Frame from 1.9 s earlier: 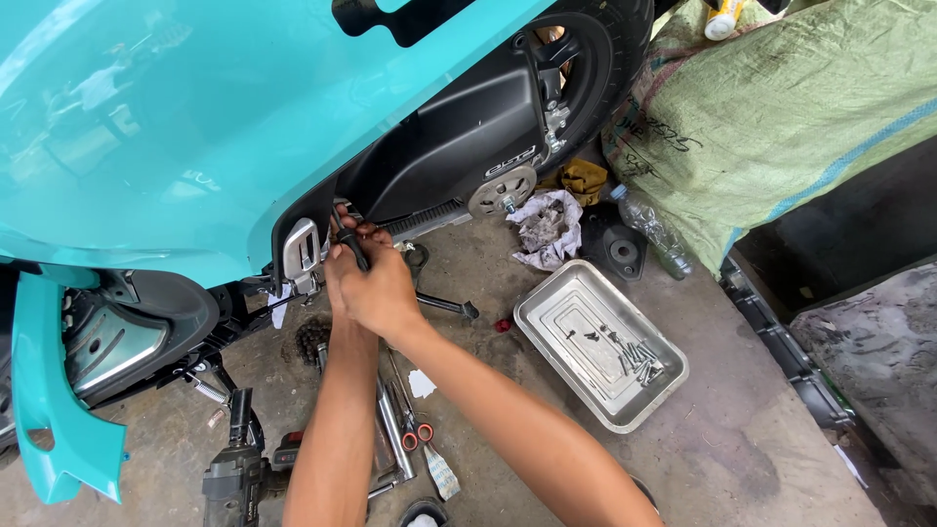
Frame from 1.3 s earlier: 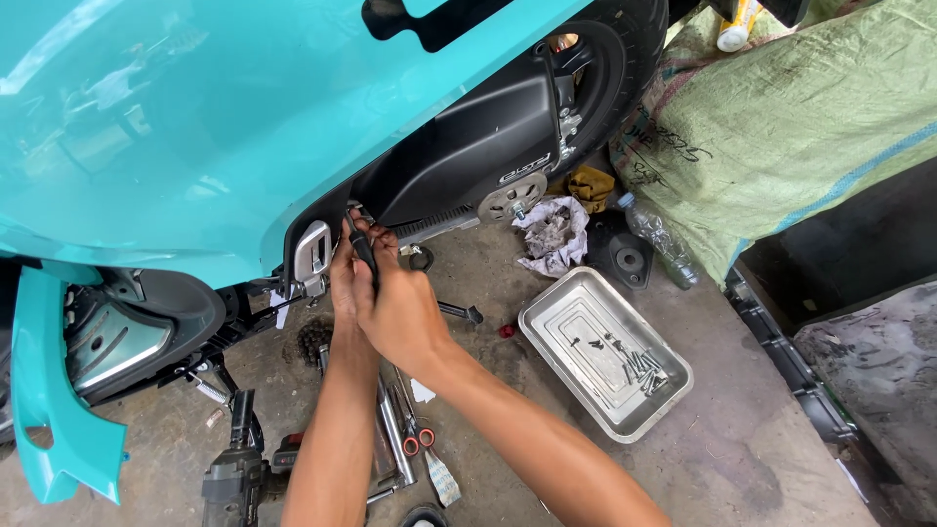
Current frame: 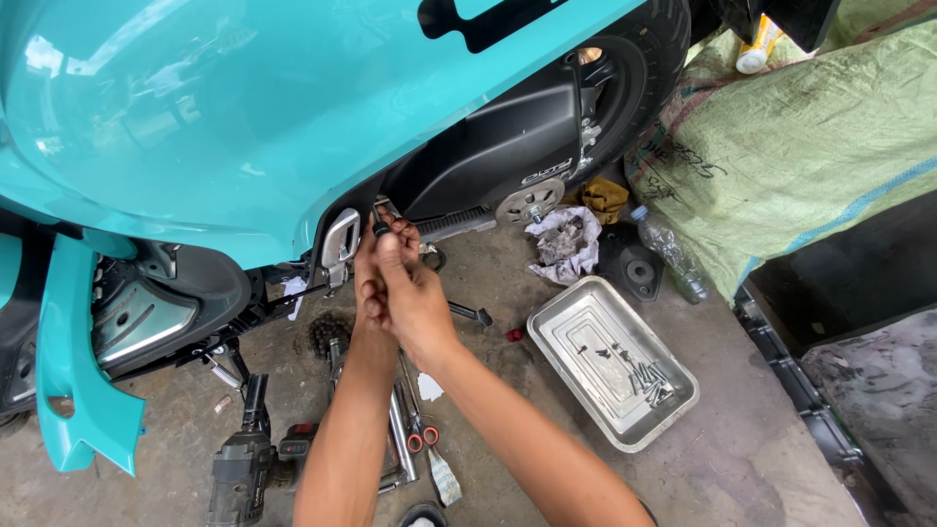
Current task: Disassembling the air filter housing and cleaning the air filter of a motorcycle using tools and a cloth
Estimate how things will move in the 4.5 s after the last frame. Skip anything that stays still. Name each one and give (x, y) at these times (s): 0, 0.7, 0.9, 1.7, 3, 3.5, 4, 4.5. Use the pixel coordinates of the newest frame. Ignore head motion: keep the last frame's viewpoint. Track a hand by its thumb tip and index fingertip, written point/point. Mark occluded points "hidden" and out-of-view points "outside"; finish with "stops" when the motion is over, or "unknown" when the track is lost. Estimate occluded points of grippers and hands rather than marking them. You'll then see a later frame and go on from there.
black-handled screwdriver: (382, 231) (391, 230) (399, 240) (392, 270) (437, 254) (478, 231) (598, 230) (627, 244)
left hand: (371, 230)/(380, 220) (371, 216)/(383, 204) (373, 219)/(381, 206) (371, 222)/(384, 212) (361, 198)/(366, 198) (376, 227)/(388, 225) (560, 345)/(556, 340) (523, 267)/(540, 274)
right hand: (378, 248)/(374, 267) (381, 257)/(384, 237) (372, 265)/(385, 244) (379, 281)/(382, 249) (443, 265)/(444, 240) (488, 244)/(485, 220) (605, 237)/(597, 219) (645, 257)/(637, 237)

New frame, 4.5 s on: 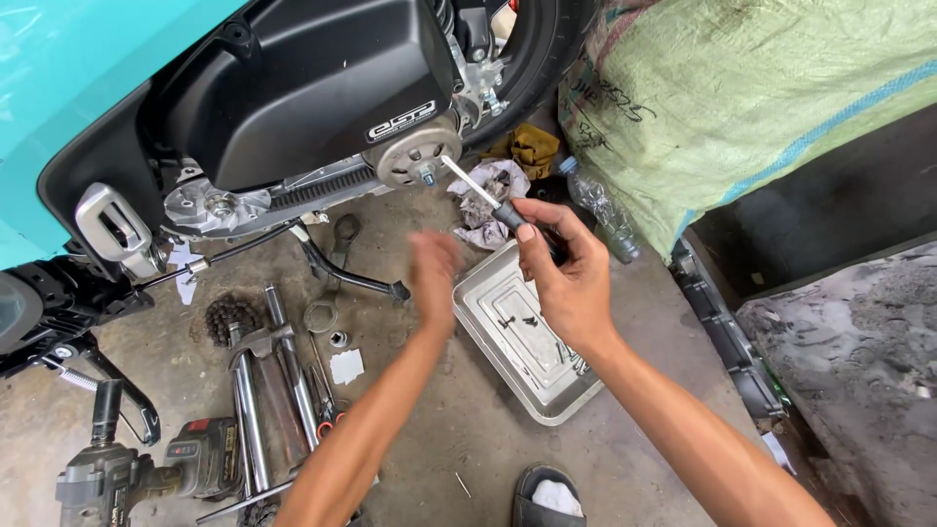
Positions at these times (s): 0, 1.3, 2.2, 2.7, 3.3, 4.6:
black-handled screwdriver: (508, 215) (466, 227) (413, 202) (402, 198) (400, 196) (379, 186)
left hand: (421, 241)/(446, 247) (284, 130)/(337, 139) (367, 155)/(361, 155) (377, 160)/(360, 156) (380, 163)/(363, 158) (386, 175)/(380, 171)
right hand: (527, 231)/(520, 207) (483, 239)/(476, 219) (415, 206)/(415, 185) (401, 201)/(404, 179) (405, 206)/(405, 184) (363, 192)/(384, 182)

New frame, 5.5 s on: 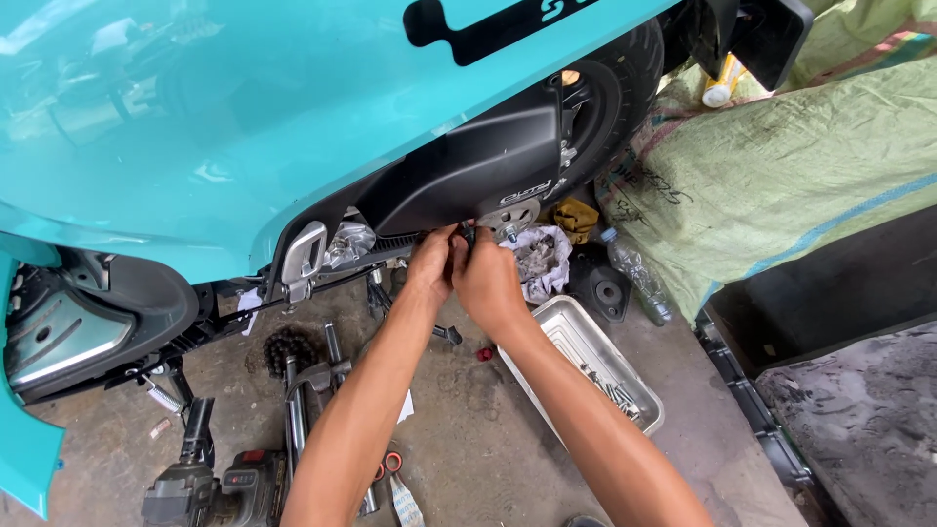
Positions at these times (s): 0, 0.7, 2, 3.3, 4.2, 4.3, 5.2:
black-handled screwdriver: (468, 234) (472, 232) (467, 241) (477, 240) (483, 250) (483, 250) hidden
left hand: (456, 219)/(457, 224) (460, 218)/(461, 230) (459, 218)/(460, 236) (461, 220)/(462, 233) (467, 230)/(473, 240) (465, 226)/(468, 239) (467, 216)/(472, 220)
right hand: (456, 238)/(469, 249) (456, 235)/(469, 257) (454, 253)/(463, 237) (486, 222)/(471, 240) (490, 222)/(472, 250) (490, 223)/(473, 249) (485, 238)/(496, 228)

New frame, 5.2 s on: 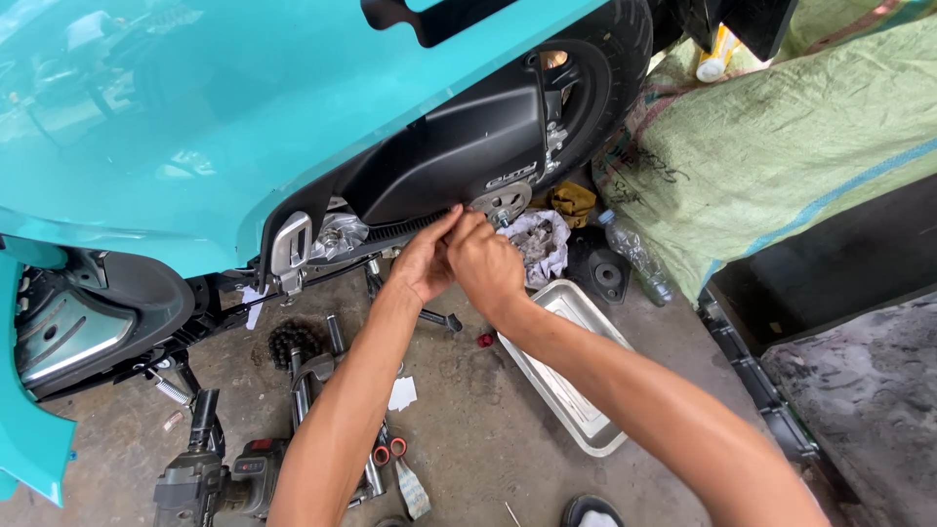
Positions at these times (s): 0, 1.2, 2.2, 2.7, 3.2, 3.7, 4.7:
left hand: (458, 205)/(464, 210) (462, 205)/(462, 216) (476, 216)/(478, 211) (459, 210)/(467, 210) (454, 217)/(474, 224) (469, 207)/(480, 227) (463, 216)/(478, 216)
right hand: (475, 228)/(487, 217) (490, 215)/(465, 236) (468, 225)/(466, 242) (458, 245)/(474, 237) (474, 244)/(489, 238) (489, 225)/(468, 246) (482, 263)/(485, 235)

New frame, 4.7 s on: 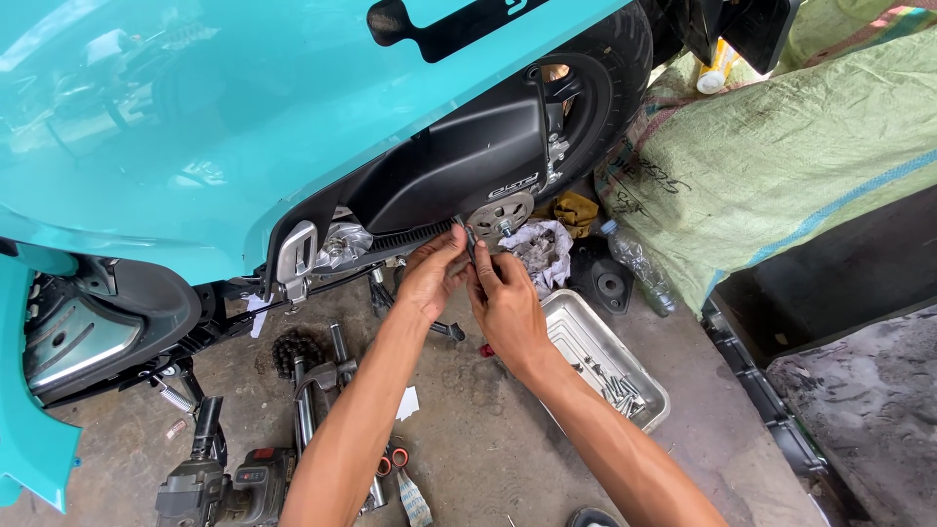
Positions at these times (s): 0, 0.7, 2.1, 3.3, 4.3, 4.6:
black-handled screwdriver: (471, 244) (472, 251) (477, 240) (531, 339) (513, 418) (522, 389)
small black screw: hidden hidden hidden (500, 288) (551, 336) (551, 336)
left hand: (455, 226)/(469, 226) (453, 228)/(460, 221) (441, 207)/(446, 212) (496, 285)/(498, 285) (490, 312)/(488, 302) (419, 258)/(417, 245)
right hand: (472, 272)/(475, 244) (464, 265)/(470, 239) (468, 249)/(470, 239) (516, 343)/(514, 344) (508, 436)/(507, 422) (491, 326)/(510, 307)

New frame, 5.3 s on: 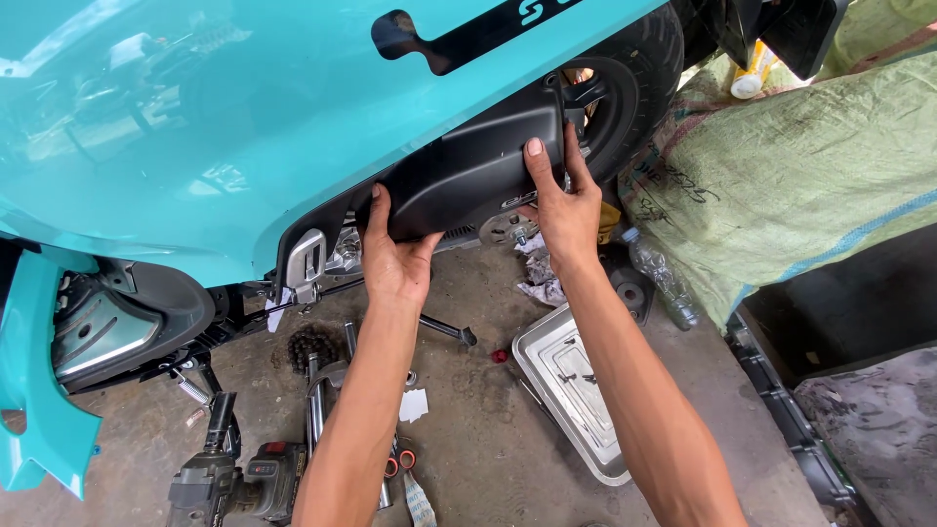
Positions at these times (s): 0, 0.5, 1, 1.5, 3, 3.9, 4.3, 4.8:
black plastic air filter cover: (466, 173) (477, 192) (546, 280) (609, 328) (716, 401) (731, 395) stops
left hand: (379, 186)/(382, 200) (396, 210)/(385, 215) (431, 264)/(449, 254) (511, 272)/(524, 269) (605, 314)/(599, 309) (386, 219)/(357, 214) (431, 196)/(371, 181) (447, 206)/(392, 185)
right hand: (528, 140)/(568, 124) (553, 177)/(591, 151) (641, 273)/(643, 237) (708, 319)/(701, 300) (770, 432)/(783, 438) (522, 186)/(568, 137) (508, 164)/(567, 115) (511, 161)/(567, 131)

